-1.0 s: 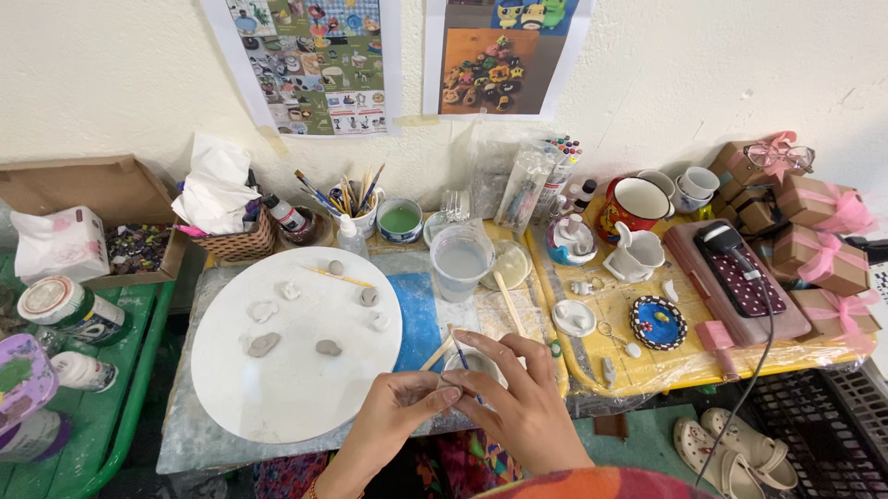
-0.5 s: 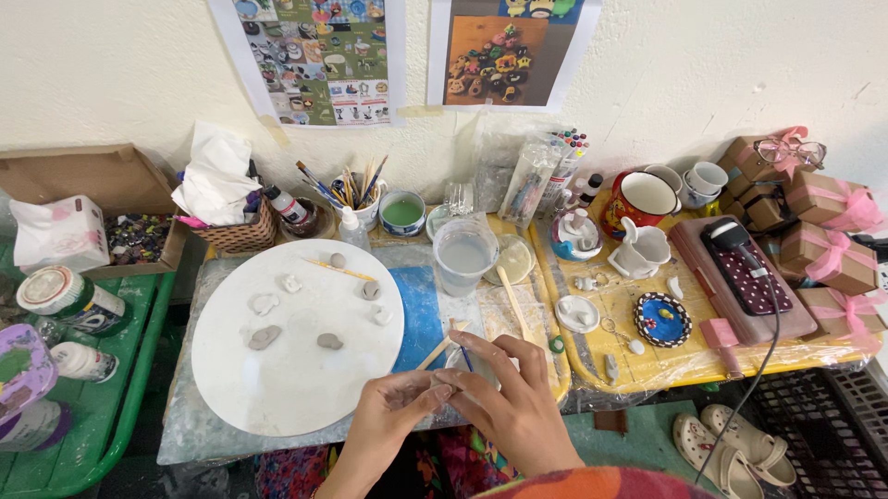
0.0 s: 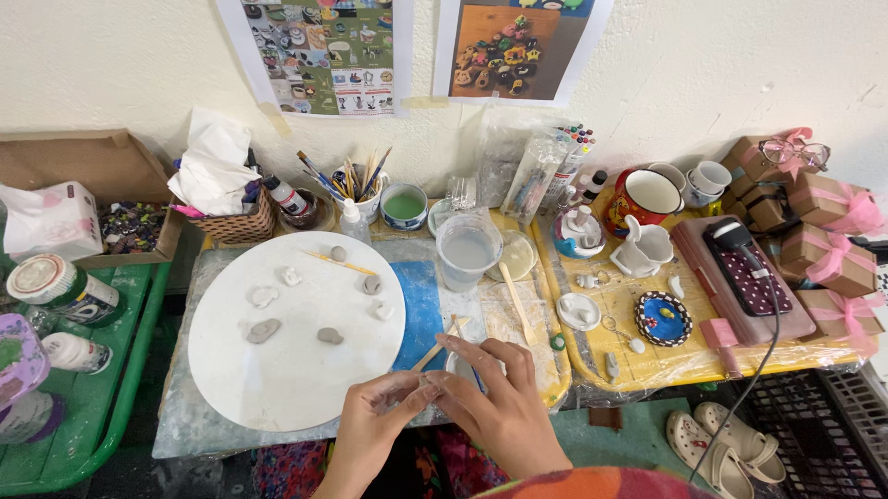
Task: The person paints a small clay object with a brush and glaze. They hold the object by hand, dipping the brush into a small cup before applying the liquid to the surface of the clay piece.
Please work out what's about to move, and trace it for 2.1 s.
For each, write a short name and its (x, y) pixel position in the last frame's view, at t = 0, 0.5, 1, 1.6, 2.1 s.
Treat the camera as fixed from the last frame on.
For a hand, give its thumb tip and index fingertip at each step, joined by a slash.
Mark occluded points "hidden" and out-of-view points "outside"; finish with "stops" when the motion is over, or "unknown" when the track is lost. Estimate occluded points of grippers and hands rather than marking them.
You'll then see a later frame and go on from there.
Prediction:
small gray clay piece: (425, 384) (415, 394) (414, 350) (387, 369) (387, 369)
left hand: (430, 391)/(436, 387) (417, 403)/(426, 395) (386, 374)/(370, 327) (395, 334)/(396, 308) (378, 262)/(384, 241)
right hand: (444, 402)/(437, 372) (434, 410)/(427, 381) (419, 371)/(424, 341) (464, 329)/(471, 308) (482, 376)/(480, 344)

